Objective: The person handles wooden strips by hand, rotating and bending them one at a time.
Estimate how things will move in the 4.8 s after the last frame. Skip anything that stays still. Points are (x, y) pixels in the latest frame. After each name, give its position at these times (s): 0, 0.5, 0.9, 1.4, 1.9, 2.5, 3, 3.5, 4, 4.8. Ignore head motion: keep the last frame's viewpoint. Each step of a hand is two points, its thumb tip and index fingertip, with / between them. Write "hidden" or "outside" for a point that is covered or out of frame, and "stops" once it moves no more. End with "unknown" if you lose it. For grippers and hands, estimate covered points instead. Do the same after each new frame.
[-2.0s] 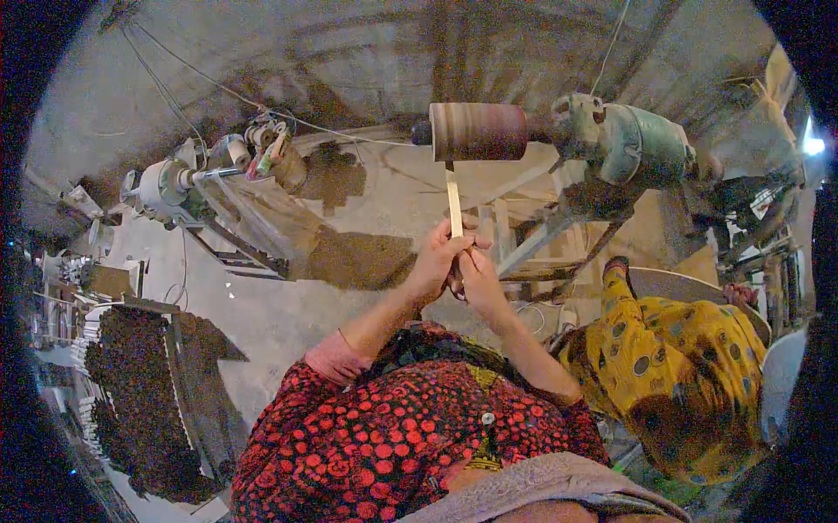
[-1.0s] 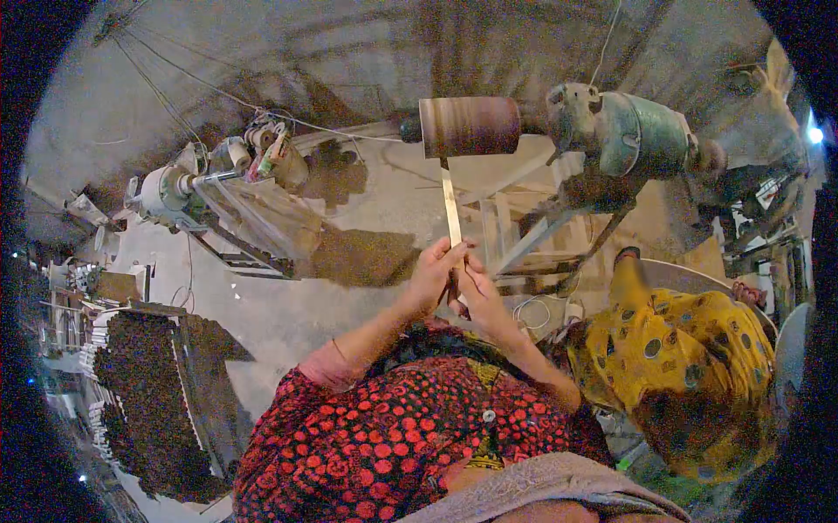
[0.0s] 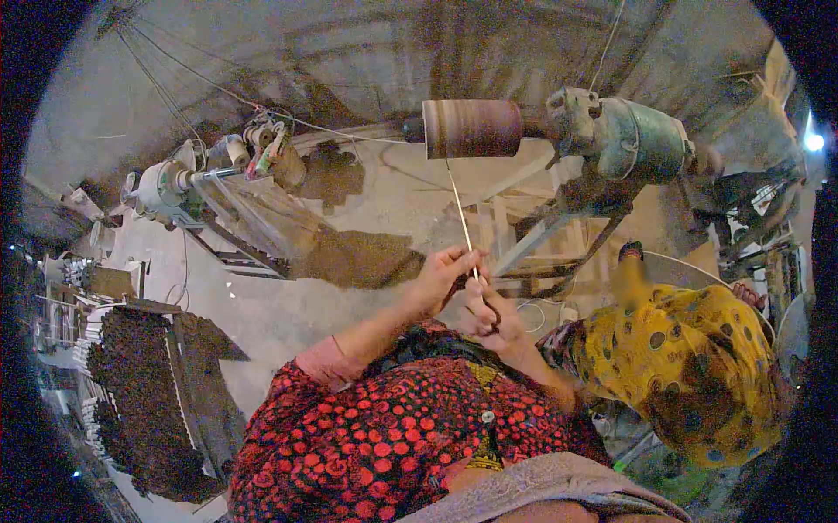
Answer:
thin pale wooden strip: (466, 235) (467, 231) (468, 236) (461, 208) (464, 216) (483, 258) (464, 232) (458, 203) (464, 218) (478, 253)
left hand: (477, 254)/(485, 256) (479, 248)/(479, 254) (480, 257)/(481, 260) (469, 214)/(472, 224) (474, 230)/(475, 237) (495, 275)/(497, 282) (477, 248)/(481, 251) (477, 221)/(476, 211) (481, 237)/(480, 222) (483, 269)/(494, 266)
right hand: (485, 278)/(481, 292) (486, 270)/(475, 284) (490, 277)/(482, 298) (480, 231)/(469, 250) (486, 250)/(480, 270) (509, 305)/(493, 327) (477, 271)/(467, 287) (465, 234)/(457, 250) (469, 245)/(462, 263) (494, 301)/(481, 320)

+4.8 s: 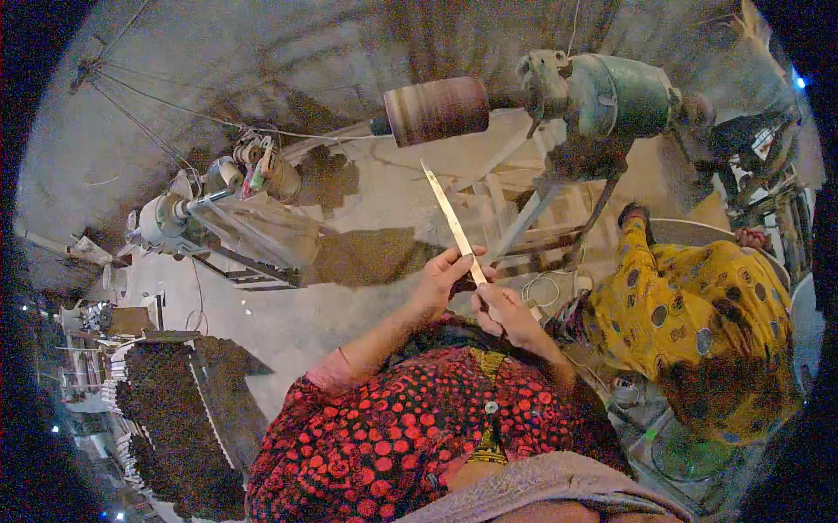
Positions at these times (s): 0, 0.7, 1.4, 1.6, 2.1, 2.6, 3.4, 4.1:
thin pale wooden strip: (461, 239) (452, 231) (437, 169) (437, 166) (443, 189) (447, 217) (453, 227) (448, 221)
left hand: (468, 256)/(481, 250) (461, 247)/(468, 249) (455, 174)/(458, 177) (454, 168)/(456, 167) (462, 206)/(461, 196) (471, 246)/(466, 230) (479, 287)/(481, 262) (457, 219)/(464, 231)
right hand: (483, 287)/(474, 307) (471, 270)/(456, 289) (454, 180)/(443, 184) (450, 178)/(442, 181) (456, 203)/(445, 209) (456, 241)/(447, 248) (466, 279)/(458, 289) (470, 250)/(455, 266)

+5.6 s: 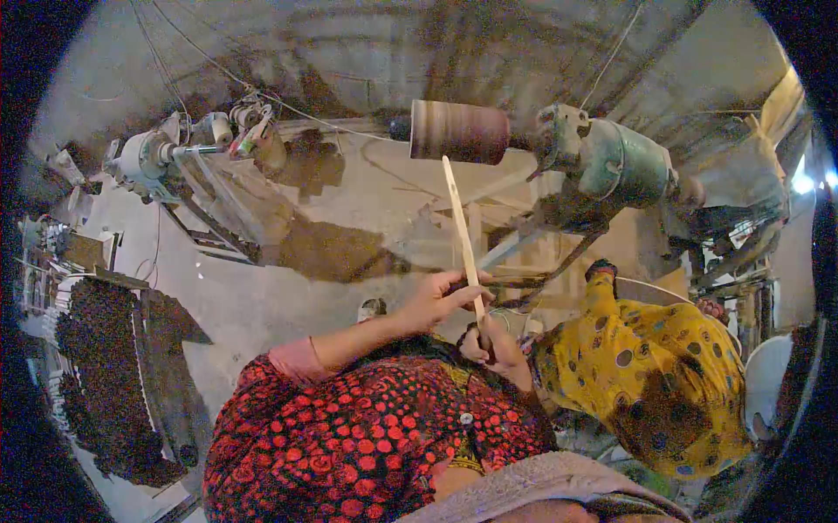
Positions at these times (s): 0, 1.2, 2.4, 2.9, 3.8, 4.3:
thin pale wooden strip: (467, 251) (448, 238) (456, 265) (480, 264) (467, 241) (449, 244)
left hand: (480, 289)/(487, 285) (458, 249)/(465, 254) (459, 285)/(463, 286) (470, 305)/(470, 305) (464, 428)/(472, 423) (459, 266)/(467, 277)
right hand: (485, 318)/(476, 348) (450, 268)/(441, 279) (462, 296)/(451, 308) (480, 298)/(466, 302) (469, 286)/(453, 294) (452, 279)/(440, 288)

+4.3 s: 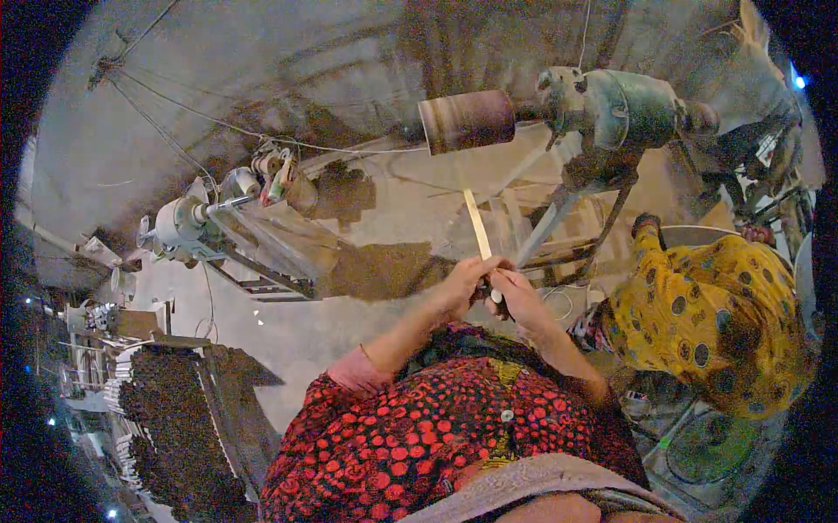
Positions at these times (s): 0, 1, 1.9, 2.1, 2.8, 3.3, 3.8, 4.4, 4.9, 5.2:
thin pale wooden strip: (482, 239) (461, 184) (480, 205) (478, 193) (496, 227) (492, 228) (486, 226) (477, 199) (483, 230) (496, 245)
left hand: (495, 258)/(507, 267) (477, 195)/(482, 194) (505, 233)/(504, 228) (499, 220)/(500, 215) (502, 246)/(510, 247) (500, 247)/(509, 246) (492, 245)/(502, 242) (481, 212)/(491, 210) (501, 265)/(510, 259) (505, 261)/(516, 259)
right hand: (491, 272)/(483, 284) (472, 204)/(463, 195) (491, 242)/(482, 246) (489, 229)/(478, 228) (506, 266)/(497, 282) (502, 267)/(496, 290) (496, 265)/(489, 284) (483, 233)/(480, 255) (505, 293)/(504, 309) (523, 309)/(517, 324)

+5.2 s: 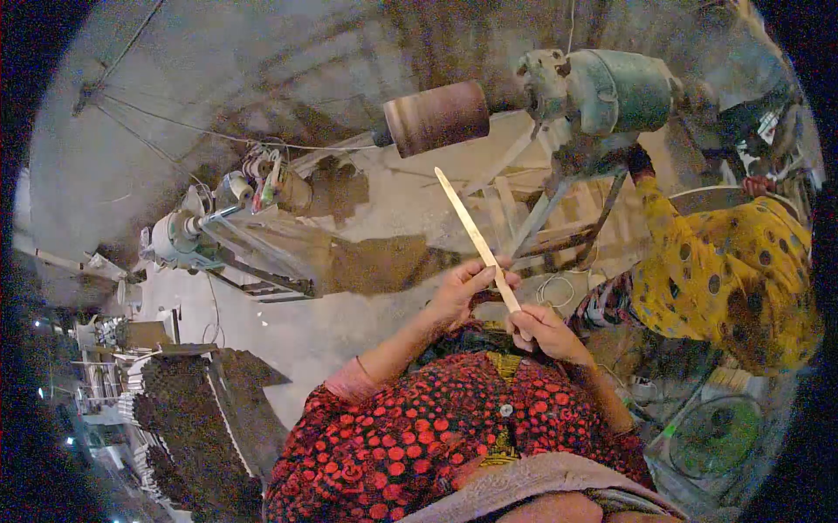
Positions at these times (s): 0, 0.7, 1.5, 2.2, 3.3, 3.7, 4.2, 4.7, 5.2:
thin pale wooden strip: (483, 250) (463, 225) (454, 202) (476, 237) (478, 238) (470, 227) (477, 232) (468, 226) (446, 184)
left hand: (492, 268)/(506, 263) (469, 234)/(483, 242) (458, 210)/(475, 217) (483, 251)/(501, 260) (491, 261)/(507, 267) (486, 249)/(499, 256) (491, 245)/(497, 261) (482, 236)/(486, 249) (446, 195)/(472, 204)
right hand: (514, 316)/(509, 331) (477, 267)/(476, 284) (470, 247)/(482, 253) (496, 290)/(486, 302) (507, 293)/(494, 310) (510, 277)/(502, 294) (516, 274)/(510, 289) (499, 260)/(496, 281) (461, 192)/(458, 210)

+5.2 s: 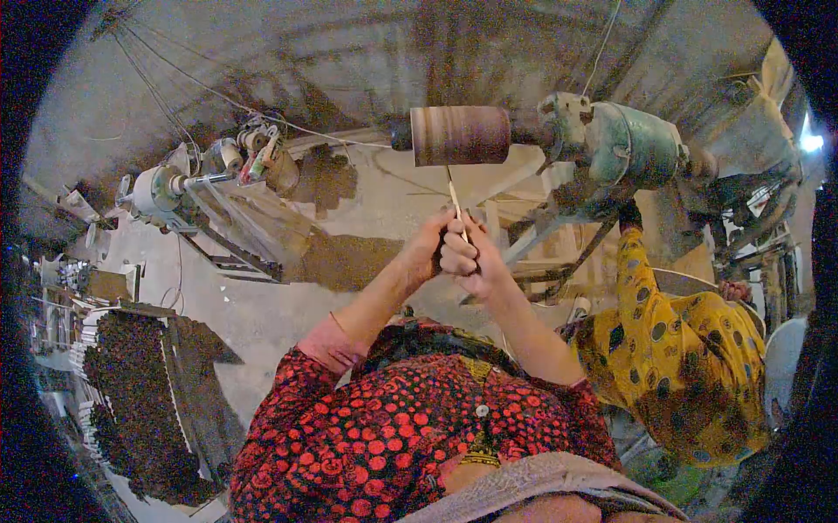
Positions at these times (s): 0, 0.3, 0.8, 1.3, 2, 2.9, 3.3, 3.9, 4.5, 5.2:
thin pale wooden strip: (456, 203) (452, 194) (474, 236) (505, 260) (516, 263) (481, 251) (459, 210) (458, 223) (493, 255) (481, 245)
left hand: (451, 213)/(474, 227) (450, 194)/(470, 211) (478, 249)/(492, 262) (519, 285)/(521, 288) (533, 299)/(534, 294) (484, 253)/(494, 259) (465, 213)/(472, 209) (466, 237)/(471, 229) (499, 272)/(510, 268) (487, 252)/(488, 254)
right hand: (469, 214)/(464, 231) (464, 197)/(456, 213) (503, 271)/(506, 294) (532, 327)/(519, 356) (528, 340)/(516, 348) (506, 283)/(494, 304) (461, 230)/(449, 239) (460, 259)/(449, 267) (515, 312)/(504, 323) (511, 289)/(505, 308)

